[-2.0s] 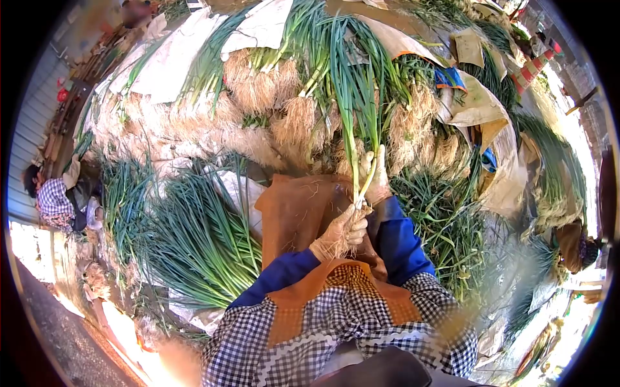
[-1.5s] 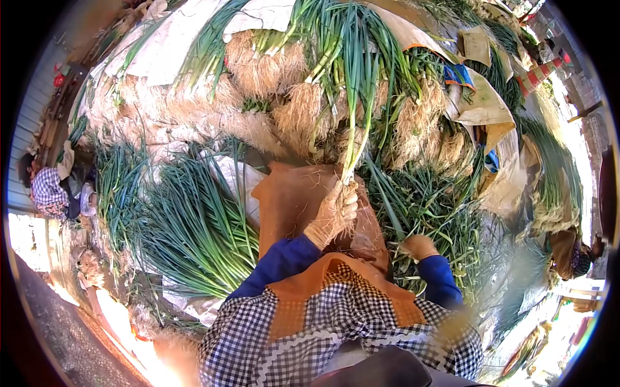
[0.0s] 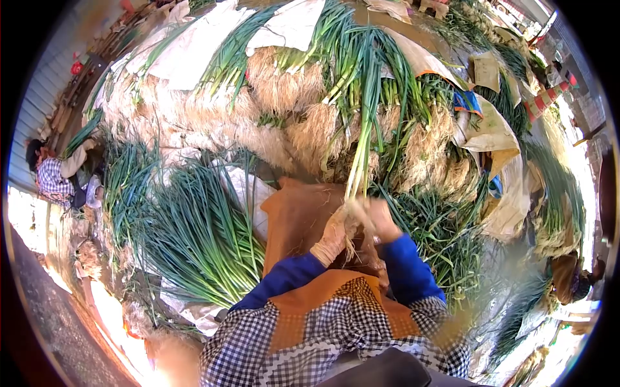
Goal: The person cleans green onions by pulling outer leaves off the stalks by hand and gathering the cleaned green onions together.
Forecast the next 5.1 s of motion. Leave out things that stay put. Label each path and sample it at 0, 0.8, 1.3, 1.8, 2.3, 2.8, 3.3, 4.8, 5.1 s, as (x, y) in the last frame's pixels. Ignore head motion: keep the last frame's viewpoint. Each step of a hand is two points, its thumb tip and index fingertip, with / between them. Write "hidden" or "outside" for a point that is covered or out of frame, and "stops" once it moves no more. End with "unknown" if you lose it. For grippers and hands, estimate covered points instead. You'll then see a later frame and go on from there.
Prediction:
bunch of green onions: (367, 121) (371, 124) (367, 119) (316, 66) (348, 111) (358, 120) (363, 126) (352, 123) (350, 118)
handful of green onions: hidden hidden hidden (355, 73) (372, 118) hidden hidden hidden hidden
green onion outer leaf: hidden hidden hidden hidden hidden (400, 142) (414, 162) hidden hidden
left hand: (347, 206)/(361, 205) (354, 208)/(355, 206) (346, 195)/(361, 192) (299, 143)/(310, 149) (358, 197)/(361, 189) (361, 203)/(365, 197) (367, 208)/(373, 205) (347, 203)/(351, 195) (337, 199)/(349, 198)
right hand: (356, 206)/(360, 213) (362, 183)/(364, 183) (410, 200)/(410, 197) (322, 96)/(348, 86) (366, 168)/(379, 149) (399, 186)/(400, 183) (377, 214)/(384, 224) (373, 169)/(372, 164) (353, 165)/(348, 162)

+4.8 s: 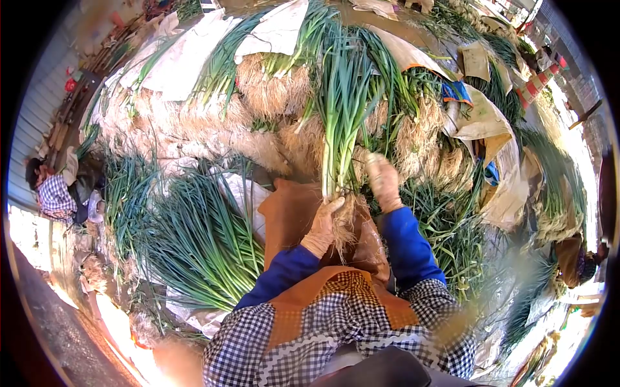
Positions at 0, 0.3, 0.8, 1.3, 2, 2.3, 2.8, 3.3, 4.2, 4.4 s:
bunch of green onions: (340, 121) (338, 117) (345, 124) (343, 119) (345, 122) (344, 119) (342, 120) (340, 115) (299, 106) (325, 122)
handful of green onions: hidden hidden hidden hidden hidden hidden hidden (375, 84) (379, 108) (370, 131)
green onion outer leaf: hidden hidden (379, 160) (380, 197) hidden hidden hidden hidden hidden hidden
left hand: (340, 199)/(345, 191) (331, 196)/(342, 194) (348, 203)/(352, 195) (340, 201)/(339, 190) (341, 201)/(342, 189) (337, 198)/(343, 188) (333, 201)/(335, 191) (339, 193)/(345, 187) (300, 183)/(313, 171) (347, 203)/(355, 196)
right hand: (364, 164)/(362, 159) (345, 162)/(340, 160) (399, 181)/(389, 183) (405, 218)/(399, 222) (346, 215)/(340, 213) (396, 205)/(395, 199) (343, 196)/(346, 200) (337, 171)/(343, 156) (407, 159)/(410, 150) (381, 194)/(382, 186)

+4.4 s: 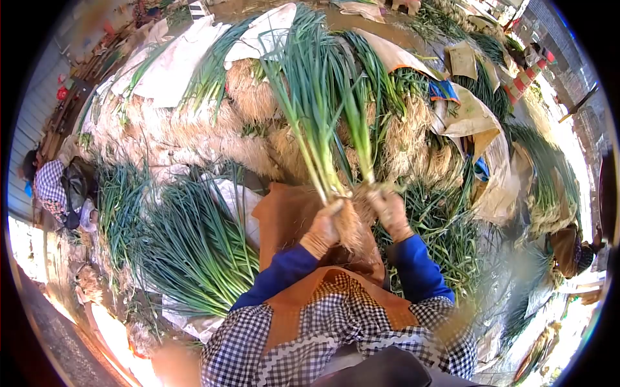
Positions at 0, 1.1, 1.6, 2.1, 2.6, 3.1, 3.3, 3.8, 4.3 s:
bunch of green onions: (314, 124) (328, 125) (327, 125) (325, 123) (323, 127) (330, 125) stops
left hand: (338, 203)/(346, 196) (331, 204)/(343, 197) (329, 206)/(341, 199) (323, 201)/(335, 195) (319, 204)/(333, 191) (334, 207)/(347, 200) (332, 208)/(340, 200) (348, 207)/(350, 192) (346, 210)/(343, 193)
right hand: (371, 193)/(372, 186) (357, 151)/(353, 154) (375, 176)/(372, 189) (346, 183)/(335, 181) (377, 171)/(384, 173) (356, 157)/(345, 156) (353, 160)/(348, 167) (385, 205)/(387, 205) (394, 231)/(403, 222)

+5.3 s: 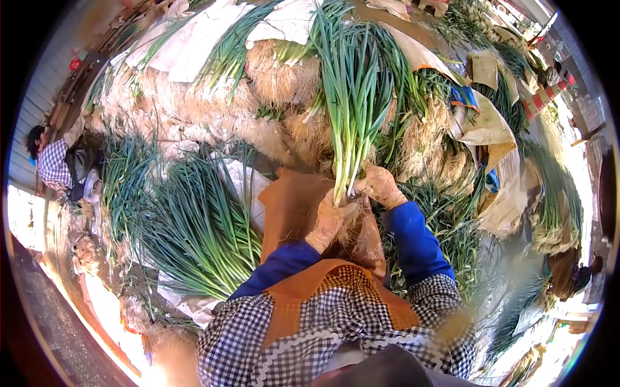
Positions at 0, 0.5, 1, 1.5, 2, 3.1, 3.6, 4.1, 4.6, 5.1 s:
bunch of green onions: (352, 116) (355, 118) (353, 116) (348, 115) (347, 115) (350, 116) (351, 118) (350, 118) (346, 120) (360, 132)
left hand: (355, 206)/(353, 185) (364, 208)/(363, 192) (351, 201)/(358, 192) (337, 194)/(348, 188) (331, 192)/(345, 189) (342, 204)/(347, 183) (342, 204)/(347, 186) (351, 226)/(363, 214) (363, 186)/(368, 178) (355, 190)/(371, 175)
right hand: (355, 182)/(360, 170) (368, 179)/(374, 181) (374, 190)/(369, 180) (379, 229)/(380, 228) (347, 196)/(340, 195) (387, 252)/(396, 251) (359, 267)/(348, 259) (345, 182)/(341, 174) (353, 218)/(361, 194) (378, 159)/(369, 146)

